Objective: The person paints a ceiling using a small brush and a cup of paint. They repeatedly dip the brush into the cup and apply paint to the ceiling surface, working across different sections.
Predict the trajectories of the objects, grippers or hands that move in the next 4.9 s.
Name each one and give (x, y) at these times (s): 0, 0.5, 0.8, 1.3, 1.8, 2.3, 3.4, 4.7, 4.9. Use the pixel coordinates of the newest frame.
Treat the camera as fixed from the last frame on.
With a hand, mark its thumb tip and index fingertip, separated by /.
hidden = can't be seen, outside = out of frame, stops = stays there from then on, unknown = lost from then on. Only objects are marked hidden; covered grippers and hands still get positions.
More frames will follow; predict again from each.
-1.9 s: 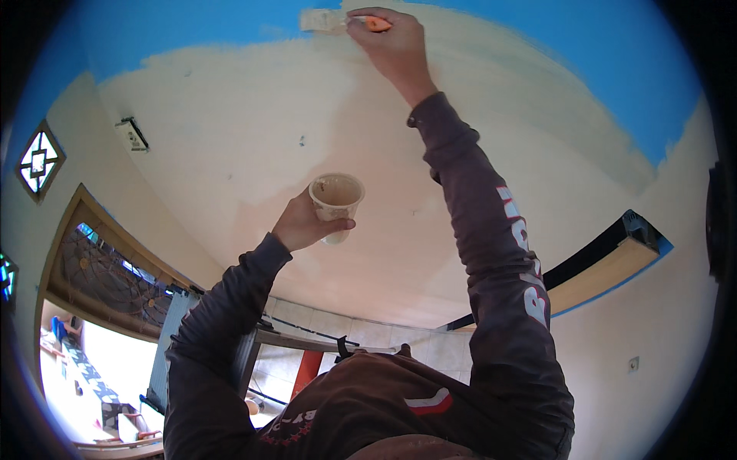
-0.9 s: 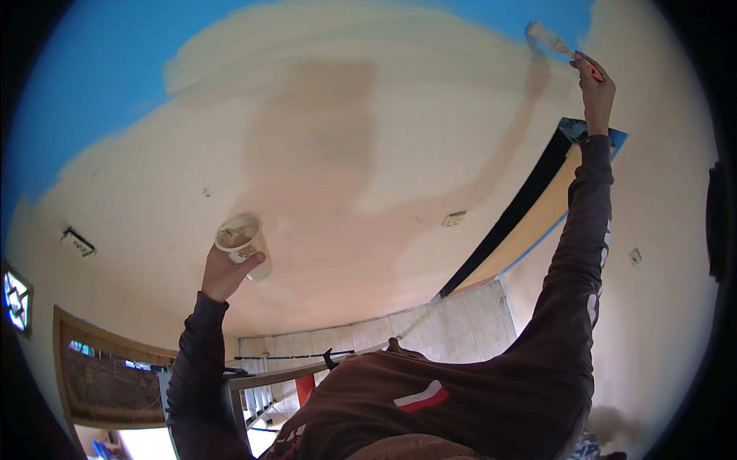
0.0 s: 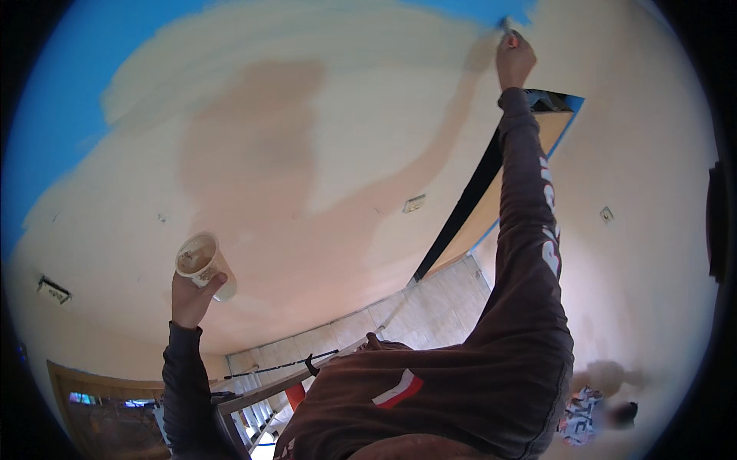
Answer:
paintbrush with orange-tipped handle: (509, 31) (538, 50) (523, 49) (537, 57) (537, 62) (537, 59) (486, 86) (217, 253) (212, 261)
plastic cup of cream paint: (205, 264) (203, 264) (203, 264) (201, 267) (201, 268) (201, 268) (201, 266) (222, 273) (225, 275)
left hand: (223, 276)/(207, 255) (219, 276)/(206, 256) (219, 276)/(205, 255) (216, 276)/(203, 258) (216, 277)/(204, 258) (216, 278)/(203, 258) (216, 277)/(203, 256) (241, 306)/(219, 254) (243, 308)/(223, 257)
right hand: (506, 34)/(507, 37) (537, 53)/(541, 50) (521, 52)/(525, 49) (535, 59)/(540, 58) (538, 67)/(541, 63) (536, 65)/(540, 61) (487, 94)/(491, 88) (216, 250)/(227, 240) (210, 259)/(218, 248)

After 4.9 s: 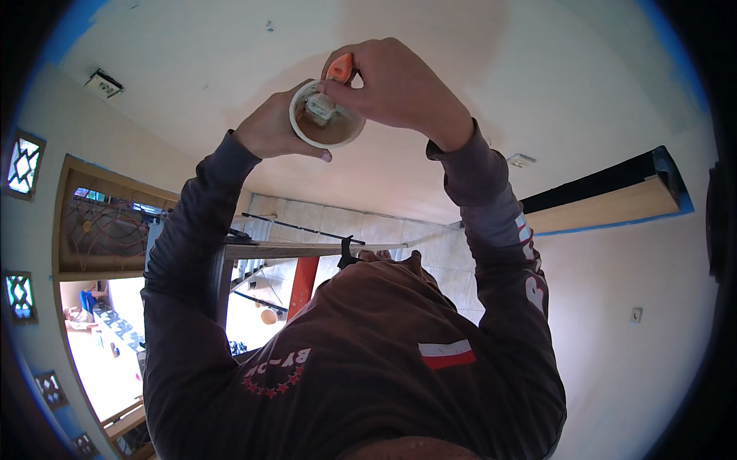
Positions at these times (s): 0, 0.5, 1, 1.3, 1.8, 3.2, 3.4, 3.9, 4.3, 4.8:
paintbrush with orange-tipped handle: (328, 92) (327, 100) (375, 83) (381, 88) (396, 84) (393, 86) (395, 89) (560, 97) (669, 171) (669, 141)
plastic cup of cream paint: (327, 115) (326, 116) (326, 110) (325, 110) (328, 110) (323, 107) (319, 104) (304, 112) stops
left hand: (327, 159)/(333, 96) (327, 161)/(332, 96) (330, 153)/(331, 94) (326, 153)/(331, 96) (334, 147)/(335, 89) (335, 138)/(334, 92) (330, 136)/(331, 91) (313, 142)/(313, 106) stops
right hand: (329, 88)/(343, 82) (330, 96)/(338, 90) (398, 64)/(391, 68) (418, 64)/(404, 75) (439, 57)/(421, 86) (442, 78)/(414, 86) (436, 82)/(412, 89) (579, 114)/(569, 109) (670, 186)/(664, 176) (668, 145)/(670, 144)

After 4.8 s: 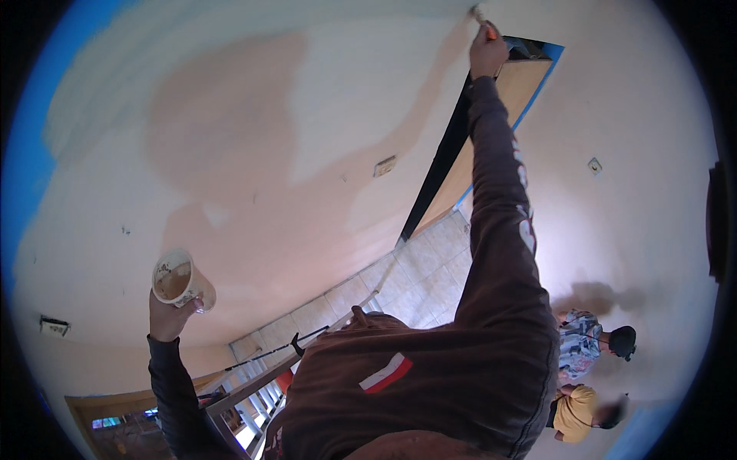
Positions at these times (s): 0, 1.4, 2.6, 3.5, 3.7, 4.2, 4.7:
paintbrush with orange-tipped handle: (483, 22) (441, 23) (446, 6) (499, 33) (477, 25) (345, 40) (450, 24)
right hand: (484, 26)/(487, 23) (437, 31)/(446, 22) (443, 11)/(450, 2) (496, 36)/(500, 33) (472, 30)/(478, 24) (348, 52)/(350, 36) (468, 28)/(461, 24)

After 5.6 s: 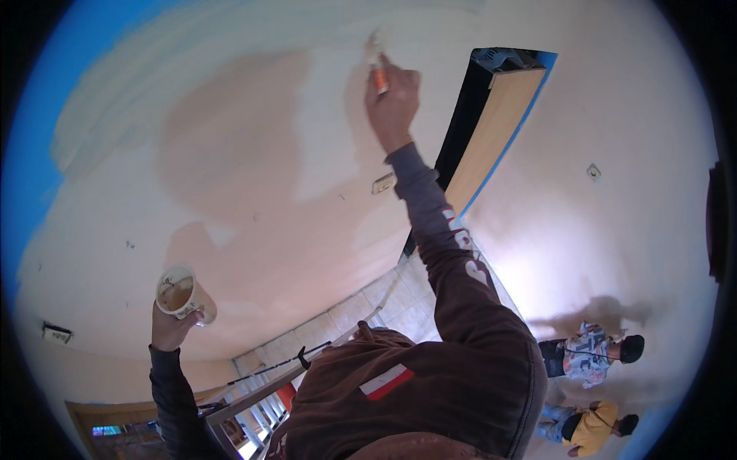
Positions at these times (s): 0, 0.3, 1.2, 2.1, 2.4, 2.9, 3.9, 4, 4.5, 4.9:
paintbrush with orange-tipped handle: (377, 63) (326, 88) (454, 21) (509, 26) (498, 25) (389, 24) (511, 27) (521, 29) (466, 16) (495, 15)
right hand: (373, 73)/(382, 57) (329, 99)/(329, 85) (450, 25)/(458, 17) (518, 29)/(515, 26) (501, 31)/(504, 27) (386, 31)/(392, 16) (525, 31)/(518, 31) (526, 34)/(522, 32) (475, 23)/(478, 18) (490, 19)/(497, 14)

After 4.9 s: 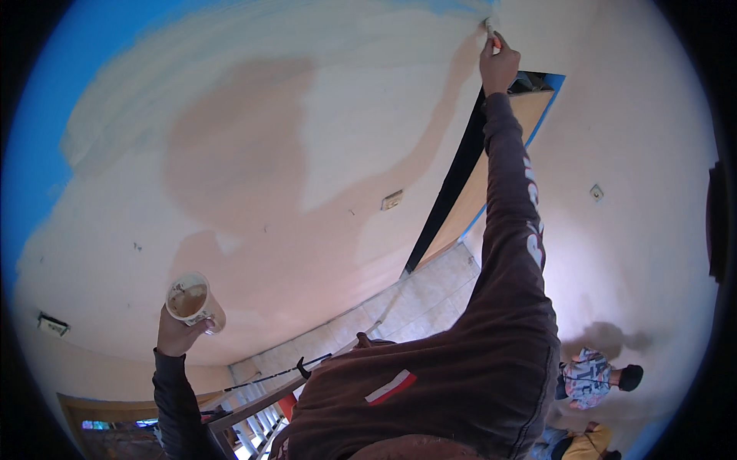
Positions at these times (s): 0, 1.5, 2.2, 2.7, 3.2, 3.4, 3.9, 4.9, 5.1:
paintbrush with orange-tipped handle: (492, 34) (430, 16) (266, 165) (252, 233) (257, 238) (257, 236) (236, 241) (185, 293) (185, 273)
left hand: (213, 325)/(197, 296) (213, 325)/(197, 296) (218, 323)/(200, 289) (219, 323)/(200, 288) (219, 321)/(197, 284) (220, 321)/(197, 284) (223, 320)/(192, 277) (225, 326)/(196, 279) (224, 322)/(192, 274)
right hand: (487, 38)/(494, 33) (424, 19)/(431, 11) (296, 161)/(283, 161) (282, 217)/(267, 219) (285, 221)/(272, 225) (286, 219)/(273, 222) (258, 220)/(253, 232) (187, 292)/(186, 281) (179, 263)/(185, 257)

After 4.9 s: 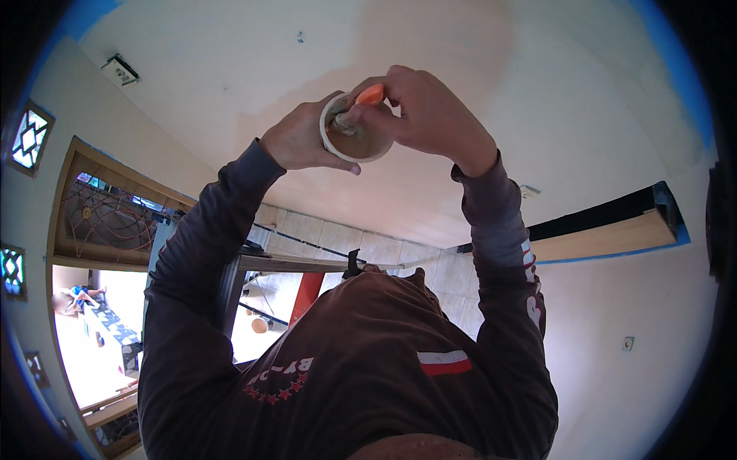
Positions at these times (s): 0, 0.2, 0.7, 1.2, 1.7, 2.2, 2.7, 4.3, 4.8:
paintbrush with orange-tipped handle: (355, 110) (381, 92) (413, 103) (413, 96) (422, 93) (427, 99) (438, 84) hidden (683, 93)
plastic cup of cream paint: (356, 129) (357, 124) (355, 124) (356, 122) (356, 119) (343, 117) (345, 114) (332, 119) (329, 119)
left hand: (357, 173)/(361, 107) (359, 168)/(361, 100) (359, 166)/(364, 109) (360, 164)/(365, 102) (359, 157)/(362, 99) (354, 153)/(354, 101) (355, 146)/(355, 95) (338, 152)/(340, 112) (340, 148)/(340, 112)
right hand: (362, 111)/(365, 100) (392, 77)/(391, 79) (451, 79)/(436, 88) (465, 72)/(444, 93) (474, 82)/(454, 99) (462, 93)/(443, 97) (479, 83)/(462, 90) unknown

